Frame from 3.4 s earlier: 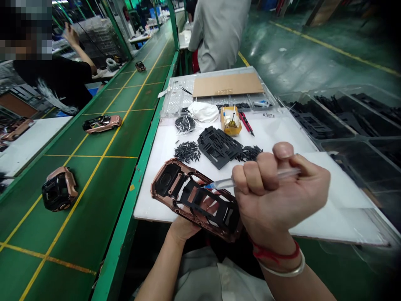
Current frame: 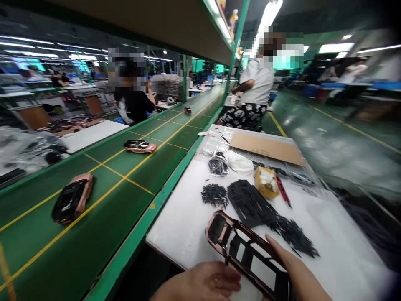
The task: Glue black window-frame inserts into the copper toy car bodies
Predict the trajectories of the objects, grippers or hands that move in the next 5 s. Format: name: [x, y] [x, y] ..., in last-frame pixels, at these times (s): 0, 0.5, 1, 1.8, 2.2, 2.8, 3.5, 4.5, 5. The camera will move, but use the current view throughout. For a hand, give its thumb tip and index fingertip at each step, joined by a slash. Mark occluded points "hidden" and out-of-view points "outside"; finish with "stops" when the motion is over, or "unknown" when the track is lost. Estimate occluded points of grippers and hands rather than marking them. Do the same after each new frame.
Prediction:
copper toy car body: [249, 258] [256, 262] [255, 263] [261, 259] [261, 259] [259, 260] [256, 266] [258, 266] [255, 266]
small black plastic strip: hidden hidden [297, 253] [250, 248] [243, 247] [238, 256] [234, 259] hidden hidden
left hand: outside/[241, 274] [211, 243]/[205, 219] [222, 252]/[210, 217] [252, 261]/[260, 259] [238, 246]/[243, 244] [225, 253]/[227, 240] [233, 263]/[234, 257] [230, 261]/[238, 262] [231, 261]/[235, 263]
right hand: [272, 290]/[270, 242] [298, 264]/[289, 237] [299, 253]/[299, 257] [259, 250]/[244, 242] [250, 251]/[240, 246] [244, 258]/[246, 263] [241, 265]/[243, 270] [242, 267]/[245, 277] [256, 285]/[243, 280]

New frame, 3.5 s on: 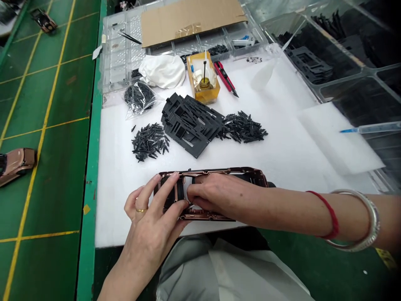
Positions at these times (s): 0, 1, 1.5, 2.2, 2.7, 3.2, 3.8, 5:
copper toy car body: [210, 195] [214, 193] [213, 192] [206, 194] [212, 195] [222, 205] [219, 200] [204, 266]
left hand: [187, 212]/[186, 205] [184, 211]/[193, 203] [184, 210]/[190, 206] [182, 211]/[191, 206] [182, 213]/[192, 204] [188, 223]/[195, 218] [185, 219]/[193, 209] [133, 206]/[141, 191]
right hand: [198, 200]/[201, 205] [198, 205]/[204, 208] [218, 201]/[206, 205] [225, 203]/[206, 203] [224, 209]/[210, 206] [239, 232]/[229, 233] [233, 153]/[210, 162] [150, 135]/[152, 137]

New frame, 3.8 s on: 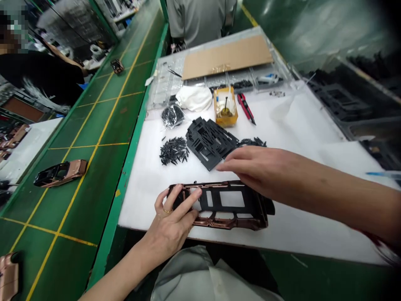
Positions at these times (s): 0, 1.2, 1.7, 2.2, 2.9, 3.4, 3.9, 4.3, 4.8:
copper toy car body: [221, 205] [197, 229] [197, 229] [197, 229] [197, 229] [208, 213] [222, 203] [225, 201] [225, 201]
small black plastic strip: hidden [176, 144] [168, 181] [184, 197] [191, 193] [200, 190] hidden hidden hidden
left hand: [190, 218]/[198, 212] [155, 193]/[162, 185] unknown
right hand: [237, 170]/[218, 174] [176, 145]/[177, 147] [169, 191]/[170, 180] [190, 202]/[187, 196] [199, 196]/[199, 198] [217, 196]/[211, 194] [227, 202]/[223, 205] [228, 203]/[225, 206] [229, 204]/[221, 205]

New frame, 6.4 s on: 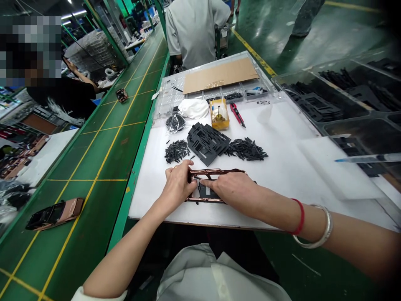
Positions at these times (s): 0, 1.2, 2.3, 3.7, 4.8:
left hand: [193, 180]/[194, 165] [195, 174]/[199, 164] [195, 174]/[200, 163] [195, 176]/[200, 170] [198, 168]/[203, 156]
right hand: [221, 187]/[205, 181] [218, 172]/[224, 175] [227, 181]/[207, 178] [222, 187]/[206, 179] [216, 172]/[218, 178]

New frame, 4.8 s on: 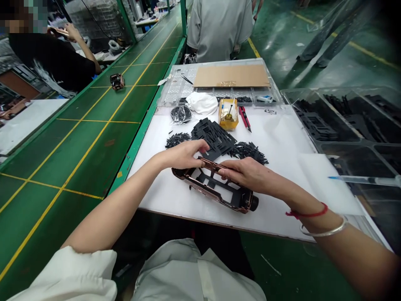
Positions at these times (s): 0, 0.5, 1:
copper toy car body: [214, 184] [211, 186] [157, 203]
left hand: [202, 162]/[208, 151] [159, 182]/[154, 167] [149, 231]/[162, 196]
right hand: [220, 169]/[220, 176] [223, 174]/[219, 181] [173, 184]/[180, 197]

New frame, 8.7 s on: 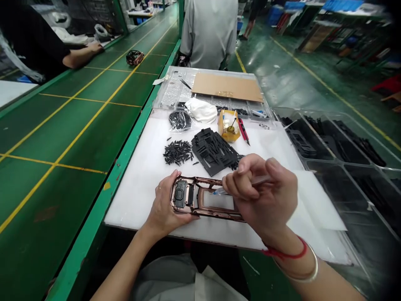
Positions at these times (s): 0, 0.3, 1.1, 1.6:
copper toy car body: [209, 198] [205, 197] [200, 197] [200, 196]
glue syringe with blue tip: [249, 183] [232, 178] [227, 179] [227, 179]
right hand: [271, 156]/[246, 173] [233, 157]/[218, 159] [223, 162]/[210, 165] [221, 163]/[210, 167]

